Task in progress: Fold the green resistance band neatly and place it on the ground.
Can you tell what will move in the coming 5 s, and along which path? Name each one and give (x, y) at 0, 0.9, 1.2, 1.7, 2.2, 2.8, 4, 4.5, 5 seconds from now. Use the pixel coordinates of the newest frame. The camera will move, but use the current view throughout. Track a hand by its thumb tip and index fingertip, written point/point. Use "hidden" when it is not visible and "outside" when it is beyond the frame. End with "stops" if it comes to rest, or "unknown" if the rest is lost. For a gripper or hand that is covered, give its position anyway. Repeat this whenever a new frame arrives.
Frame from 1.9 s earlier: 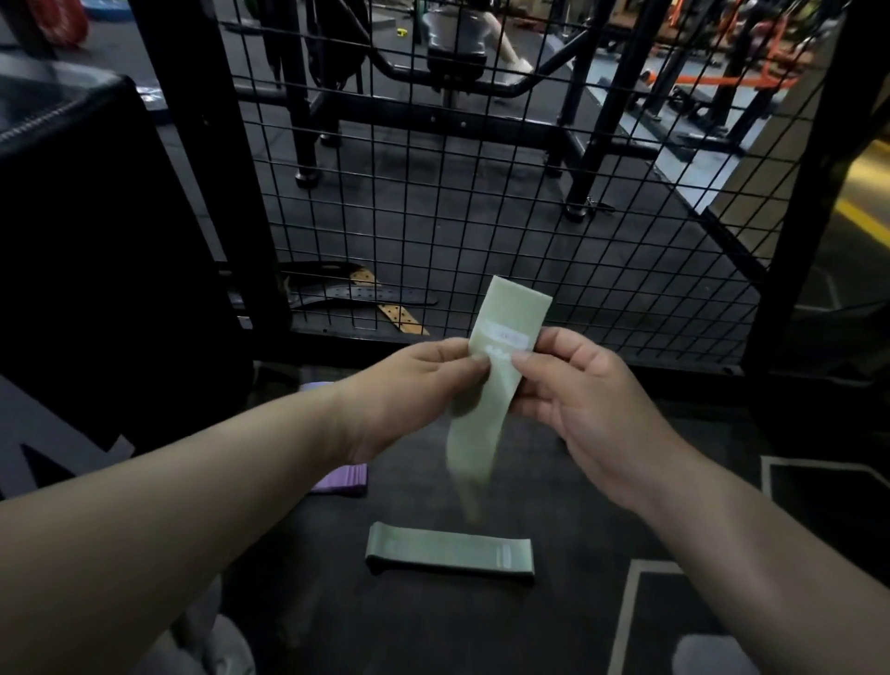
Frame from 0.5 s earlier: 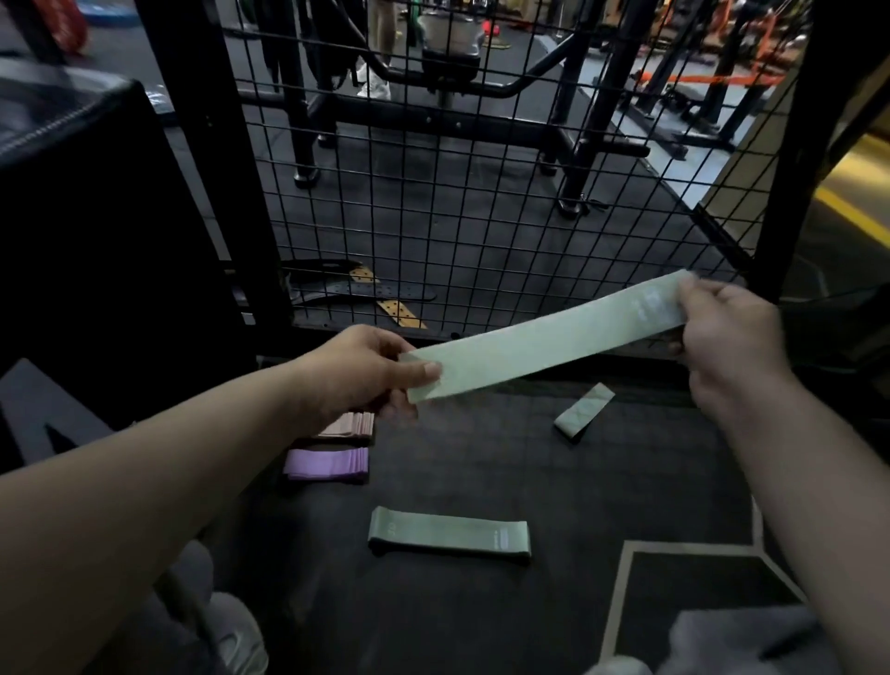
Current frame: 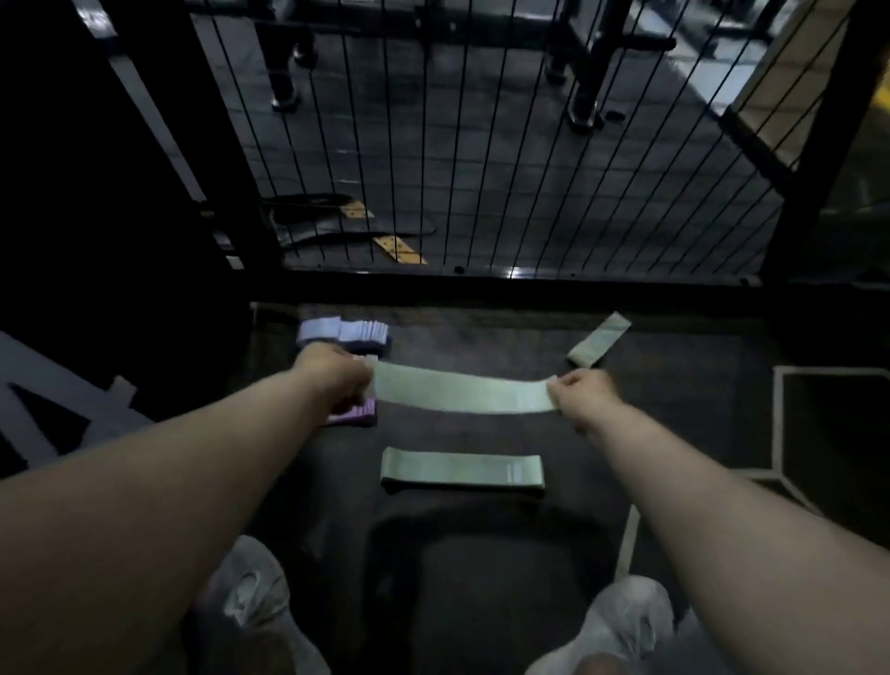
green resistance band: (462, 394) (464, 467) stops
green resistance band: (599, 340) (599, 340) (599, 340) (599, 340) (599, 340) (599, 340) (599, 340) (556, 346) (532, 287)
left hand: (358, 383)/(357, 380) (396, 457)/(389, 448) (417, 490)/(416, 445) (411, 473)/(419, 442) (424, 473)/(431, 445) (388, 462)/(379, 462) (451, 454)/(448, 442) (480, 400)/(478, 384) (508, 283)/(524, 215)
right hand: (546, 380)/(546, 396) (535, 465)/(539, 465) (508, 490)/(519, 443) (506, 482)/(503, 448) (488, 483)/(482, 443) (532, 473)/(547, 474) (569, 375)/(573, 366) (558, 324)/(576, 305) (519, 234)/(516, 236)

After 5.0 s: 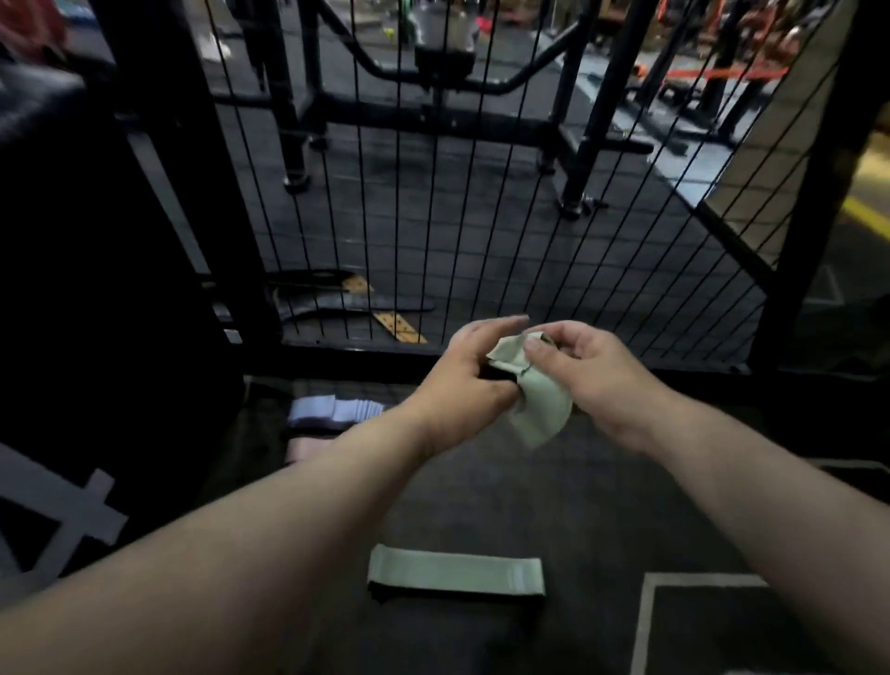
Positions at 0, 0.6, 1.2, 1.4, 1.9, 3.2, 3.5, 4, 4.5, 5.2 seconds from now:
green resistance band: (535, 387) (520, 428) (508, 433) (518, 428) (518, 441) (471, 484) (457, 563) stops
left hand: (515, 394)/(530, 325) (506, 340)/(510, 356) (509, 344)/(536, 370) (534, 352)/(556, 381) (555, 389)/(560, 421) (360, 460)/(346, 464) (376, 543)/(367, 546) (392, 553)/(383, 552) (407, 578)/(395, 528) (412, 574)/(418, 538)
right hand: (526, 342)/(521, 342) (535, 421)/(518, 418) (533, 339)/(520, 343) (583, 293)/(544, 324) (573, 332)/(566, 360) (581, 450)/(586, 477) (544, 545)/(545, 559) (537, 557)/(537, 563) (498, 580)/(515, 541) (482, 583)/(476, 543)

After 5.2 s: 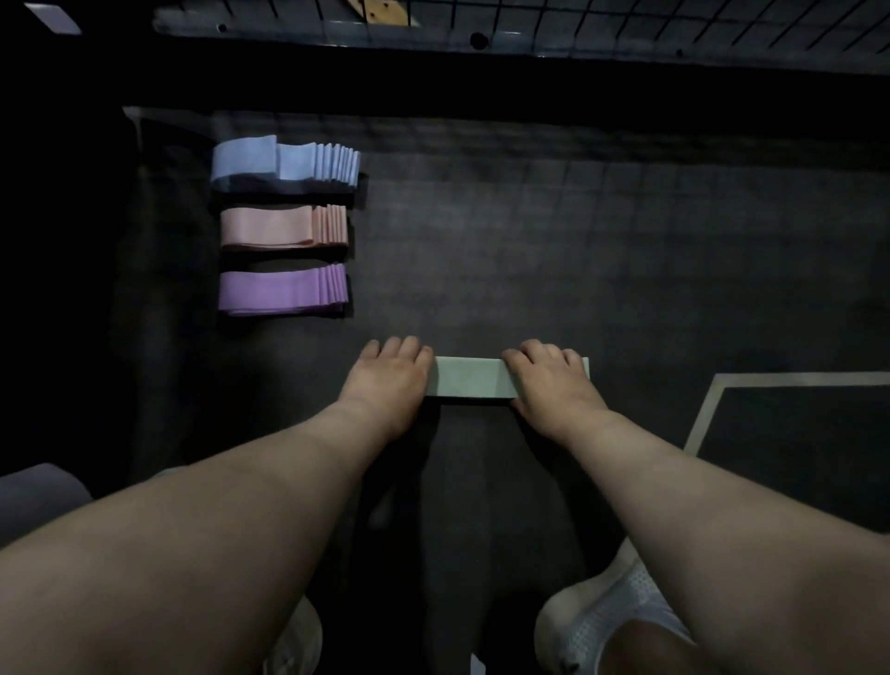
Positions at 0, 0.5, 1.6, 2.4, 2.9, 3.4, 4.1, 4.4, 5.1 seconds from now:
stack of green resistance bands: (470, 381) (470, 381) (465, 379) (471, 379) (550, 377) (544, 372) (541, 381) stops
left hand: (419, 386)/(425, 344) (437, 404)/(426, 332) (384, 372)/(353, 372) (441, 371)/(413, 362) (548, 380)/(512, 352) (610, 370)/(553, 358) (508, 405)/(497, 336) (508, 402)/(510, 356) (494, 399)/(504, 365)
right hand: (510, 394)/(503, 348) (506, 403)/(520, 344) (545, 373)/(556, 355) (491, 402)/(483, 386) (593, 375)/(603, 370) (603, 381)/(595, 381) (579, 367)/(594, 370) (572, 366)/(591, 371) (555, 381)/(595, 362)

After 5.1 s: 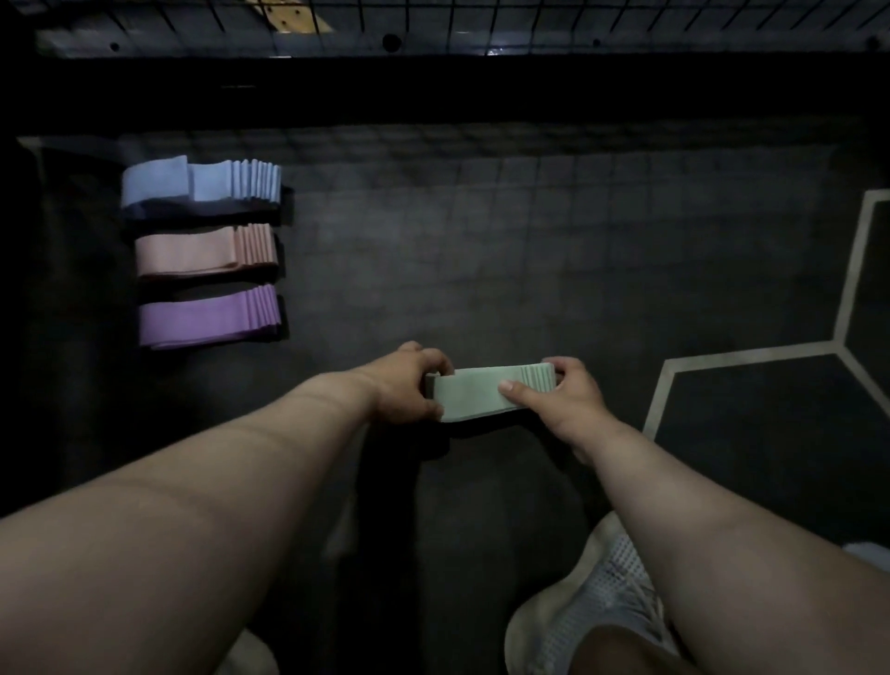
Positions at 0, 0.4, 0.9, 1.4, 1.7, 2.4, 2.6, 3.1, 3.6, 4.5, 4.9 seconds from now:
stack of green resistance bands: (487, 391) (498, 423) (488, 418) (304, 411) outside outside (152, 395) (228, 381) (243, 387) stops
left hand: (439, 411)/(449, 374) (450, 440)/(469, 421) (435, 438)/(452, 416) (209, 417)/(243, 406) unknown
right hand: (501, 385)/(543, 360) (506, 447)/(524, 401) (515, 441)/(513, 400) (361, 436)/(360, 404) outside (73, 371)/(98, 401) (169, 402)/(206, 398) (228, 388)/(283, 361) (235, 396)/(292, 362) (227, 392)/(297, 347) (248, 384)/(299, 352)

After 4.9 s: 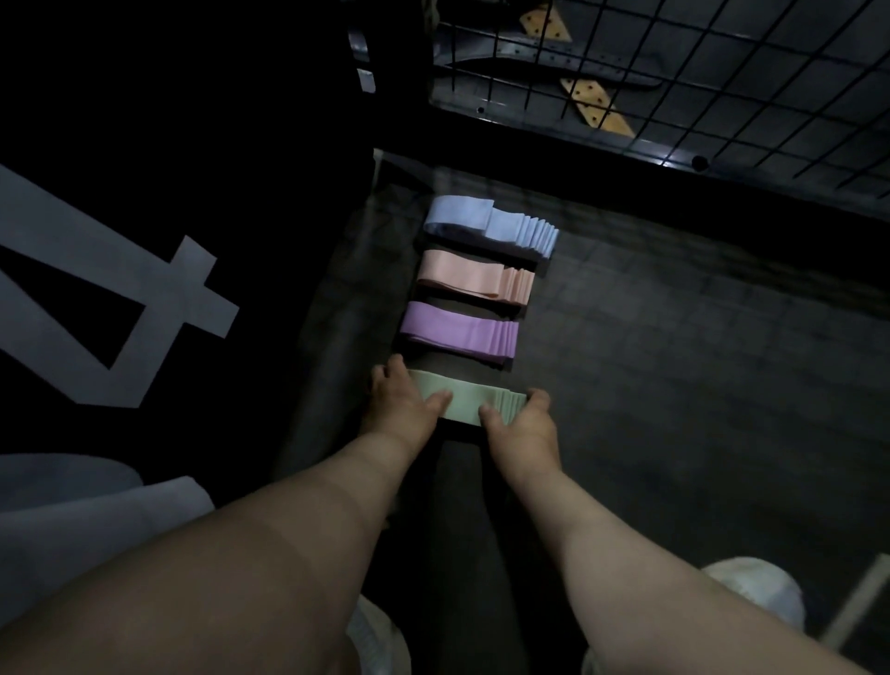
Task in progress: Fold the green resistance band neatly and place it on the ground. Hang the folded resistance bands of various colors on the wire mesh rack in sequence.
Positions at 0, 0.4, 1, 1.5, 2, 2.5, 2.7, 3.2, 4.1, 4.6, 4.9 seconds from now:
stack of green resistance bands: (466, 401) (468, 402) (463, 402) (461, 401) (465, 405) (463, 404) (461, 406) (436, 401) stops
stack of blue resistance bands: (491, 225) (491, 225) (491, 225) (491, 225) (491, 225) (491, 225) (491, 225) (491, 225) (512, 232) (517, 240) (525, 237)
left hand: (446, 390)/(399, 356) (446, 384)/(404, 374) (449, 384)/(397, 369) (453, 388)/(394, 371) (434, 368)/(399, 368) (439, 363)/(386, 355) (423, 349)/(378, 345) (456, 203)/(453, 169) (492, 245)/(497, 207) (516, 251)/(517, 216) (516, 252)/(519, 216)
right hand: (487, 403)/(526, 391) (486, 406)/(519, 394) (468, 398)/(526, 383) (466, 400)/(525, 379) (490, 407)/(520, 387) (491, 373)/(528, 368) (514, 349)/(548, 348) (536, 251)/(559, 254) (527, 231)/(558, 227) (524, 222)/(528, 240) (520, 256)/(553, 228)

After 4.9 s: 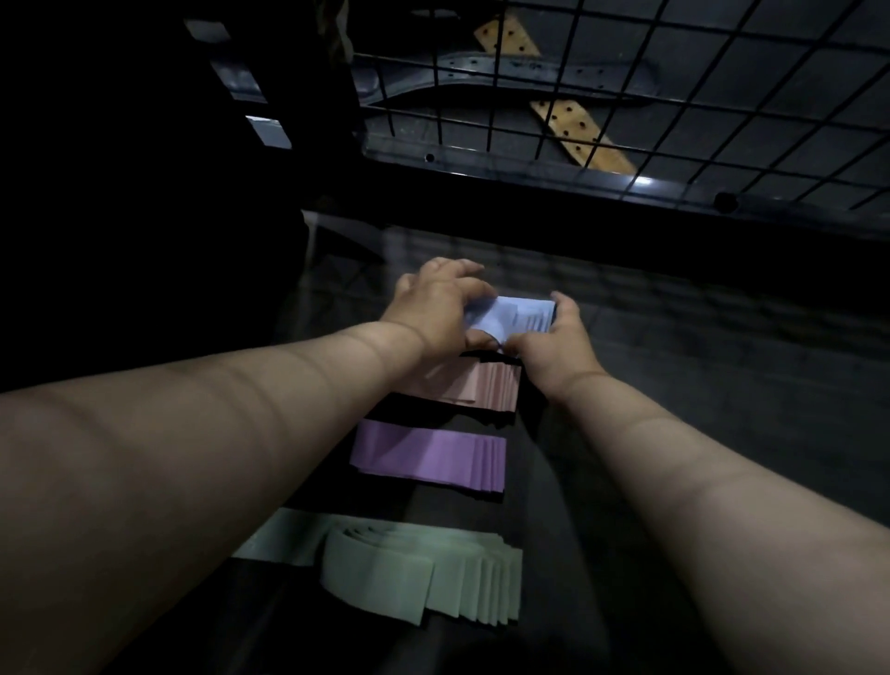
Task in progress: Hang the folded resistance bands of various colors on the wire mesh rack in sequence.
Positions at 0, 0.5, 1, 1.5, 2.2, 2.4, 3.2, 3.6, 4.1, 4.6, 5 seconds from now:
stack of blue resistance bands: (503, 317) (500, 307) (510, 309) (495, 306) (491, 309) (489, 305) (489, 299) (492, 299) (495, 295) (499, 304) (515, 256)
left hand: (494, 340)/(494, 289) (492, 318)/(494, 274) (508, 333)/(509, 282) (443, 324)/(456, 272) (442, 347)/(445, 282) (448, 328)/(439, 282) (428, 315)/(443, 290) (444, 323)/(460, 290) (447, 321)/(453, 297) (478, 317)/(484, 289) (509, 285)/(501, 257)
right hand: (499, 346)/(540, 297) (511, 336)/(529, 283) (513, 308)/(537, 283) (522, 312)/(553, 286) (513, 313)/(555, 285) (510, 308)/(547, 289) (502, 320)/(531, 269) (515, 343)/(536, 274) (515, 339)/(540, 262) (483, 333)/(495, 246) (503, 280)/(513, 243)

